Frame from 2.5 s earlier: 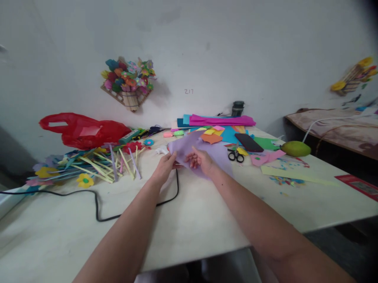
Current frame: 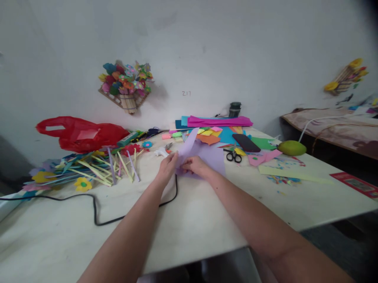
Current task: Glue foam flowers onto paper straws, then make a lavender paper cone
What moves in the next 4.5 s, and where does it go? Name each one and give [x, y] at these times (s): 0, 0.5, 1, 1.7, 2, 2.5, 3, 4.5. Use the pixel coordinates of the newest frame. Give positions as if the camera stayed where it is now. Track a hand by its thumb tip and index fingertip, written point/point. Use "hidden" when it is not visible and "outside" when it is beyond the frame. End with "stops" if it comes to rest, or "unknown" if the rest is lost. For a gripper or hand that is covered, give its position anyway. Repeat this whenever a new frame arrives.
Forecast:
lavender paper sheet: [201, 153] [201, 154] [200, 154] [193, 149] [182, 142] [196, 137] [195, 137] [184, 131]
left hand: [179, 153]/[180, 157] [178, 153]/[181, 156] [179, 160]/[179, 162] [171, 155]/[171, 159] [162, 149]/[163, 151] [171, 150]/[171, 150] [187, 158]/[187, 158] [173, 150]/[171, 146]
right hand: [182, 167]/[183, 168] [182, 166]/[184, 167] [180, 164]/[184, 165] [181, 159]/[181, 161] [173, 167]/[177, 171] [178, 155]/[177, 148] [185, 153]/[187, 148] [184, 157]/[187, 144]

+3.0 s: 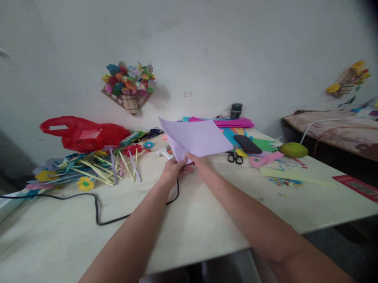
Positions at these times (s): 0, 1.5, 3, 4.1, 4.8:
lavender paper sheet: [197, 138] [185, 132] [175, 151] [175, 150] [176, 153]
left hand: [189, 159]/[189, 159] [174, 150]/[172, 146] [169, 152]/[167, 148] [163, 145]/[165, 144] [145, 143]/[143, 143]
right hand: [186, 153]/[188, 148] [185, 158]/[188, 145] [185, 158]/[183, 154] [186, 164]/[181, 162] [185, 167]/[184, 169]

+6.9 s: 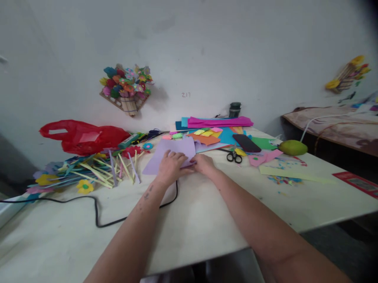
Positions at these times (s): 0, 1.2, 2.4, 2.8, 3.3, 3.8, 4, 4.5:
lavender paper sheet: [171, 153] [171, 152] [172, 152] [174, 149] [175, 148] [175, 149] [175, 149] [174, 145]
left hand: [190, 167]/[187, 158] [187, 167]/[187, 164] [187, 166]/[188, 165] [187, 154]/[187, 160] [187, 159]/[186, 161] [185, 156]/[184, 156] stops

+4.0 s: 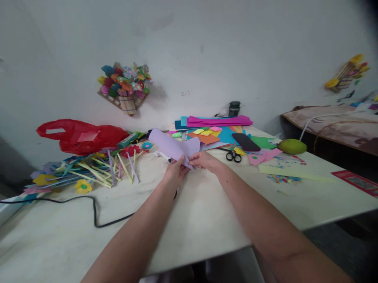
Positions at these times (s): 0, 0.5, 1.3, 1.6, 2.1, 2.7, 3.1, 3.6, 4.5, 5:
lavender paper sheet: [174, 148] [173, 145] [175, 140] [178, 138] [186, 125] [191, 128] [172, 131] [160, 147] stops
left hand: [184, 156]/[184, 156] [185, 154]/[180, 154] [181, 152]/[177, 150] [183, 154]/[178, 149] [188, 159]/[184, 154] [186, 158]/[184, 156] [177, 152]/[173, 150] [171, 150]/[166, 148] [167, 150]/[165, 148] [167, 149]/[165, 149]
right hand: [188, 163]/[188, 162] [186, 164]/[188, 163] [182, 166]/[186, 165] [182, 167]/[185, 166] [181, 165]/[183, 166] [180, 165]/[182, 166] [179, 165]/[179, 166] [177, 164]/[181, 169] [173, 166]/[179, 165] [175, 161]/[175, 163]

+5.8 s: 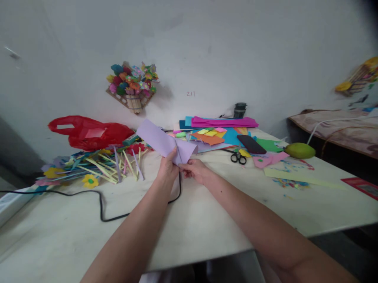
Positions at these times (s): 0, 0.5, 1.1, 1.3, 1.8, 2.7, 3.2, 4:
lavender paper sheet: [167, 143] [167, 143] [165, 147] [164, 148] [166, 146] [160, 148] stops
left hand: [177, 149]/[174, 148] [176, 148]/[174, 148] [168, 147]/[167, 146] [165, 147]/[164, 146] [159, 144]/[160, 142] [167, 149]/[162, 146] [167, 152]/[164, 149] [169, 150]/[165, 148]
right hand: [177, 165]/[181, 166] [178, 164]/[180, 166] [179, 164]/[181, 165] [180, 165]/[182, 165] [183, 163]/[186, 164] [188, 153]/[189, 156] [184, 165]/[184, 161] [185, 163]/[183, 164]

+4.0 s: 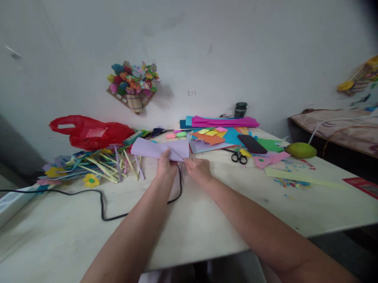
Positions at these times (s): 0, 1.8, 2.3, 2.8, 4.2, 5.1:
lavender paper sheet: [161, 149] [168, 155] [173, 160] [170, 162] [172, 157] [171, 156]
left hand: [169, 149]/[165, 147] [149, 151]/[152, 147] [154, 159]/[153, 155] unknown
right hand: [186, 162]/[184, 164] [199, 158]/[198, 160] [206, 161]/[207, 164] [204, 166]/[206, 168] [200, 162]/[197, 165] [197, 166]/[194, 164]

